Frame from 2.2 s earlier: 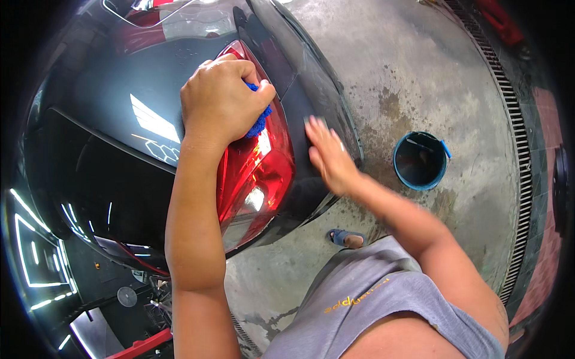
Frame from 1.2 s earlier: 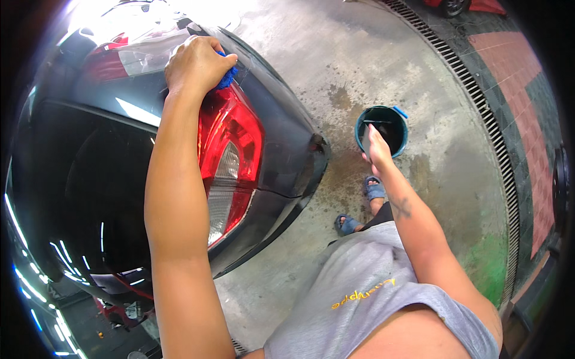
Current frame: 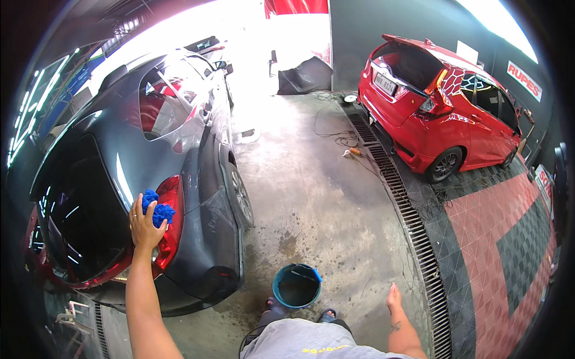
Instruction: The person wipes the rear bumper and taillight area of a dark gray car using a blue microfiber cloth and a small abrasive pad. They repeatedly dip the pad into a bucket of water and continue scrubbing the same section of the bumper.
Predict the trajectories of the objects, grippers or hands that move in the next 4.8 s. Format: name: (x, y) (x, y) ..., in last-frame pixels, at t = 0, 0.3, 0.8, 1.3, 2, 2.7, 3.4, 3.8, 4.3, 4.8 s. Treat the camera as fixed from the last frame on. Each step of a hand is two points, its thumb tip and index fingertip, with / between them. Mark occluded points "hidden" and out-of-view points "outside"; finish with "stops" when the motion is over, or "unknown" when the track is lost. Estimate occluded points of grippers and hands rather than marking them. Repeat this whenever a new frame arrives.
blue microfiber cloth: (157, 209) (155, 210) (152, 211) (165, 207) (158, 206) (314, 243) (308, 239) (304, 236) (219, 197) (170, 176)
small gray abrasive pad: hidden hidden hidden hidden hidden hidden hidden hidden (276, 239) (203, 238)
left hand: (163, 222)/(154, 202) (160, 222)/(150, 202) (157, 223)/(146, 202) (170, 219)/(159, 199) (164, 219)/(160, 201) (316, 246)/(308, 241) (316, 267)/(310, 265) (305, 231)/(306, 236) (212, 193)/(213, 190) (164, 175)/(175, 167)
right hand: (390, 289)/(390, 288) (391, 303)/(389, 303) (397, 306)/(392, 310) (397, 286)/(394, 289) (366, 281)/(372, 274) (325, 251)/(325, 247) (319, 253)/(321, 250) (333, 239)/(334, 237) (277, 231)/(274, 232) (194, 246)/(201, 233)

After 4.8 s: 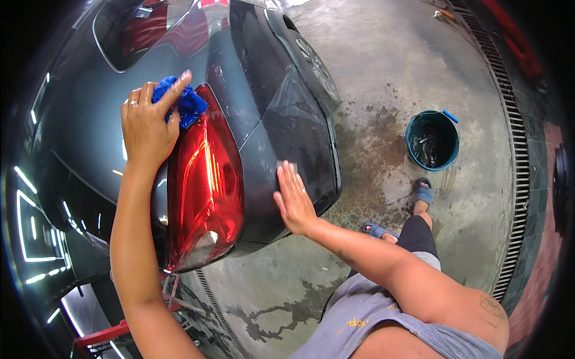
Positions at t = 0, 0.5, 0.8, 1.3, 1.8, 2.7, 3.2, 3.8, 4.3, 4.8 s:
blue microfiber cloth: (181, 101) (194, 95) (195, 96) (200, 96) (203, 97) (198, 101) (204, 97) (200, 100) (204, 98) (207, 94)
small gray abrasive pad: (287, 171) (279, 148) (274, 135) hidden hidden hidden (299, 71) (292, 151) (296, 138) (289, 140)
left hand: (170, 108)/(184, 80) (203, 107)/(190, 97) (202, 109)/(191, 100) (206, 111)/(198, 100) (209, 114)/(201, 102) (206, 118)/(198, 104) (210, 115)/(203, 102) (205, 118)/(198, 104) (208, 113)/(199, 99) (211, 104)/(199, 88)
right hand: (276, 189)/(282, 163) (267, 150)/(277, 127) (260, 152)/(271, 131) (281, 101)/(290, 93) (289, 82)/(298, 79) (282, 101)/(289, 94) (295, 71)/(303, 70) (285, 168)/(288, 145) (289, 164)/(295, 140) (283, 165)/(288, 140)

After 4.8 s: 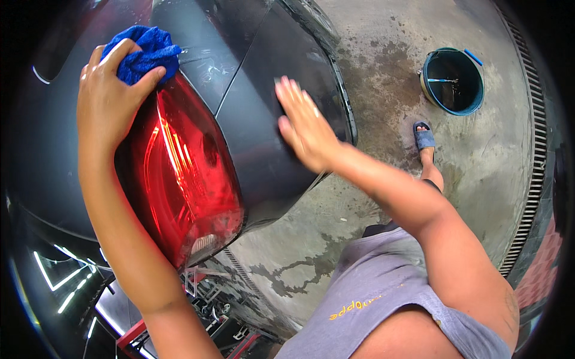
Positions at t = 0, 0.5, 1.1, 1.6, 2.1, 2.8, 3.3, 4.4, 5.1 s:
blue microfiber cloth: (144, 56) (152, 61) (155, 65) (154, 70) (156, 62) (144, 62) (167, 10) hidden hidden
small gray abrasive pad: (282, 88) hidden hidden (251, 162) hidden hidden outside hidden (353, 16)
left hand: (152, 67)/(131, 53) (156, 69)/(131, 52) (145, 66)/(119, 76) (149, 70)/(125, 77) (150, 69)/(132, 69) (153, 69)/(134, 70) (176, 17)/(153, 13) unknown
right hand: (281, 124)/(282, 88) (279, 173)/(274, 132) (250, 156)/(246, 112) (247, 205)/(237, 164) (226, 112)/(245, 75) (289, 16)/(284, 18) outside unknown

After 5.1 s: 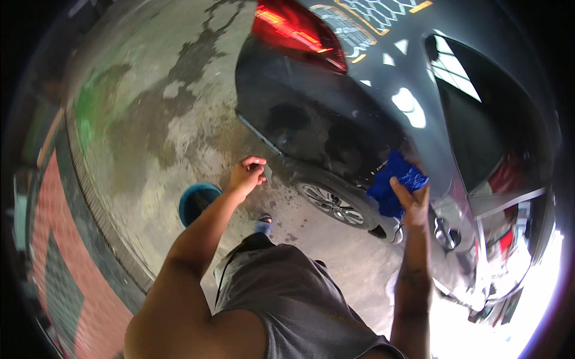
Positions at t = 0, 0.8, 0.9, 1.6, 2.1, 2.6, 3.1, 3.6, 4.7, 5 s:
blue microfiber cloth: (396, 183) (373, 104) (374, 109) (372, 118) (372, 118) (373, 119) (375, 119) (382, 117) stops
small gray abrasive pad: (265, 171) (314, 155) (317, 157) (322, 160) (291, 152) (305, 155) (308, 155) (274, 149) (297, 152) (323, 159)
left hand: (262, 170)/(262, 156) (327, 159)/(322, 161) (328, 161)/(321, 161) (337, 164)/(322, 162) (301, 154)/(293, 154) (318, 159)/(306, 159) (321, 161)/(310, 159) (275, 149)/(279, 150) (313, 156)/(300, 155) (337, 167)/(323, 163)
right hand: (393, 179)/(397, 164) (375, 105)/(371, 95) (373, 108)/(371, 98) (363, 119)/(369, 106) (363, 123)/(367, 107) (363, 122)/(368, 107) (367, 121)/(372, 107) (376, 117)/(378, 102) (373, 121)/(375, 105) (372, 122)/(375, 106)

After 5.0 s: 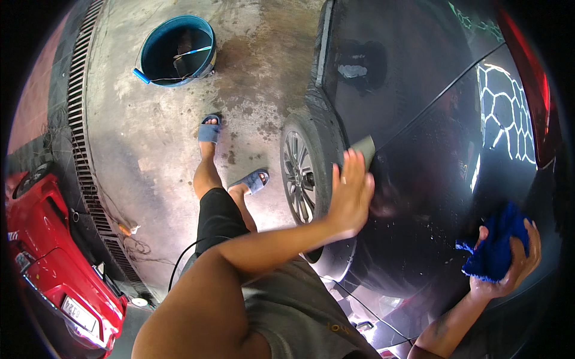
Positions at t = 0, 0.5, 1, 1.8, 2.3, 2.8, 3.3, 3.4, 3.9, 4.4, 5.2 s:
small gray abrasive pad: (364, 151) (362, 142) (373, 143) (356, 96) (365, 125) (373, 157) (355, 94) (340, 107) (375, 117) (387, 137) (368, 129)
left hand: (369, 180)/(356, 153) (371, 168)/(359, 137) (384, 169)/(368, 137) (372, 109)/(348, 94) unknown
right hand: (486, 228)/(514, 233) (483, 220)/(511, 225) (478, 235)/(509, 235) (479, 227)/(510, 227) (478, 227)/(510, 226) (477, 229)/(507, 228) (474, 230)/(507, 227) (476, 226)/(508, 227) (478, 222)/(508, 228) (477, 225)/(507, 228) (478, 232)/(506, 236)

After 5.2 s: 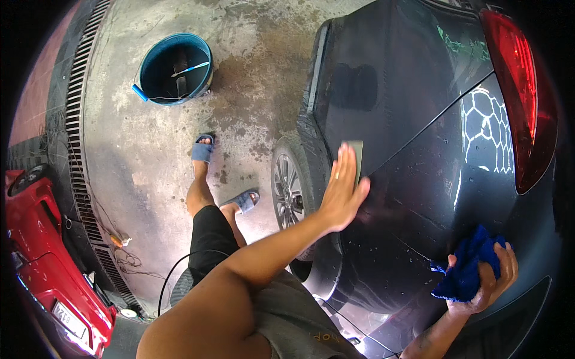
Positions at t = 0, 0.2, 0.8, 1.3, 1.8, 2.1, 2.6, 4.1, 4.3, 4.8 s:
blue microfiber cloth: (469, 265) (470, 262) (477, 255) (544, 179) (545, 173) (544, 166) (543, 156) (544, 149) (544, 150) (546, 160)
small gray abrasive pad: (355, 155) (336, 67) (354, 127) (355, 129) (341, 100) (347, 66) (354, 115) (361, 6) (354, 85) (340, 89)
left hand: (365, 146)/(346, 119) (351, 83)/(332, 71) (365, 144)/(348, 111) (366, 166)/(355, 122) (355, 136)/(347, 92) (360, 112)/(351, 67) (373, 150)/(362, 100) (380, 33)/(355, 12) (370, 121)/(354, 76) (353, 123)/(344, 81)
right hand: (457, 256)/(484, 259) (454, 253)/(484, 255) (466, 249)/(497, 236) unknown

